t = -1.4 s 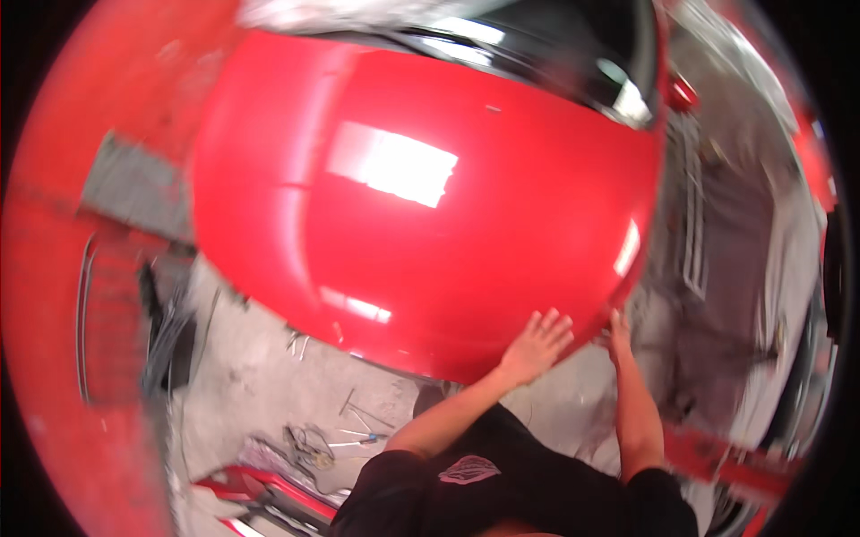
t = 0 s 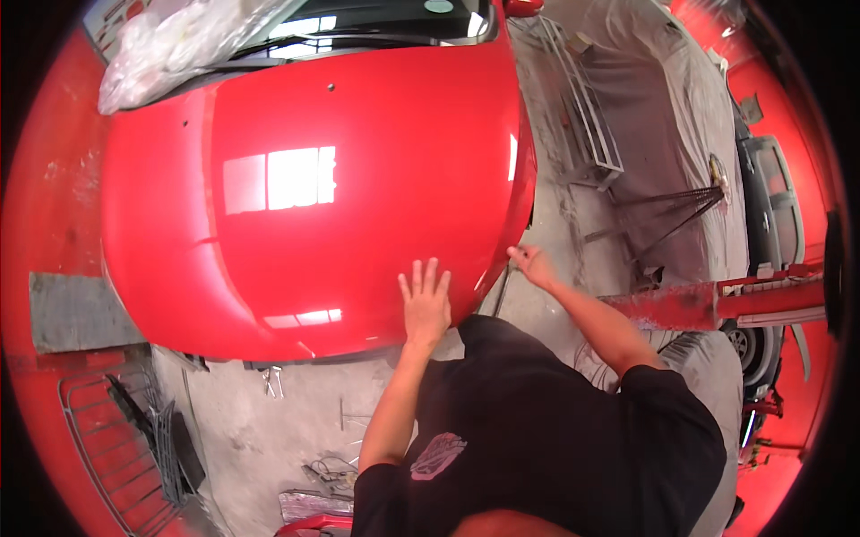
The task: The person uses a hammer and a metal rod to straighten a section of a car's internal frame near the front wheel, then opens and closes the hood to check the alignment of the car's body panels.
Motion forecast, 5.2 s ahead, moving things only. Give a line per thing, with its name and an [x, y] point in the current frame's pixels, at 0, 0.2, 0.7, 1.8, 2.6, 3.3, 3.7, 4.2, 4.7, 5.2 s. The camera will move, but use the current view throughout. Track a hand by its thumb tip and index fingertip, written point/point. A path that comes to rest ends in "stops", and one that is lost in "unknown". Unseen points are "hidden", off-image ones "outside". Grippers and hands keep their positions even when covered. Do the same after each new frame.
left hand: [447, 300]/[450, 276] [433, 235]/[425, 213] [433, 158]/[411, 137] [438, 157]/[419, 134] [497, 27]/[489, 21] [497, 27]/[493, 25] [459, 64]/[457, 53] [461, 68]/[456, 52] [464, 260]/[456, 235] [363, 349]/[331, 354]
right hand: [506, 249]/[513, 250] [538, 152]/[541, 146] [483, 44]/[490, 50] [474, 33]/[469, 26] [456, 40]/[448, 22] [461, 37]/[452, 19] [467, 21]/[461, 10] [478, 72]/[477, 55] [540, 183]/[537, 176] [494, 306]/[488, 297]

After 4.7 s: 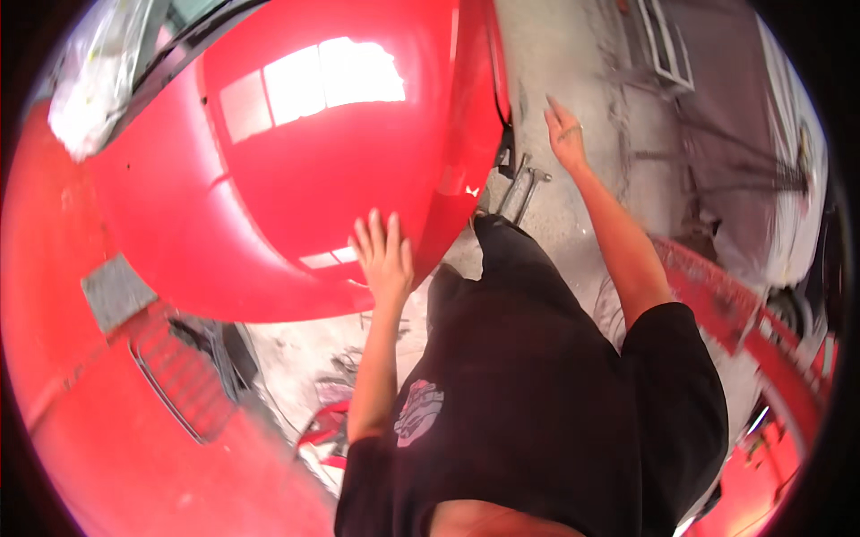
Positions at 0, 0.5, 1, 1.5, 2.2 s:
red car hood: [296, 154] [296, 154] [273, 161] [288, 152] [270, 153]
left hand: [408, 240]/[395, 213] [332, 307]/[310, 308] [315, 292]/[331, 281] [301, 294]/[320, 284] [276, 299]/[294, 290]
right hand: [546, 115]/[547, 101] [478, 256]/[478, 239] [432, 267]/[423, 253] [405, 286]/[397, 276] [341, 297]/[339, 281]

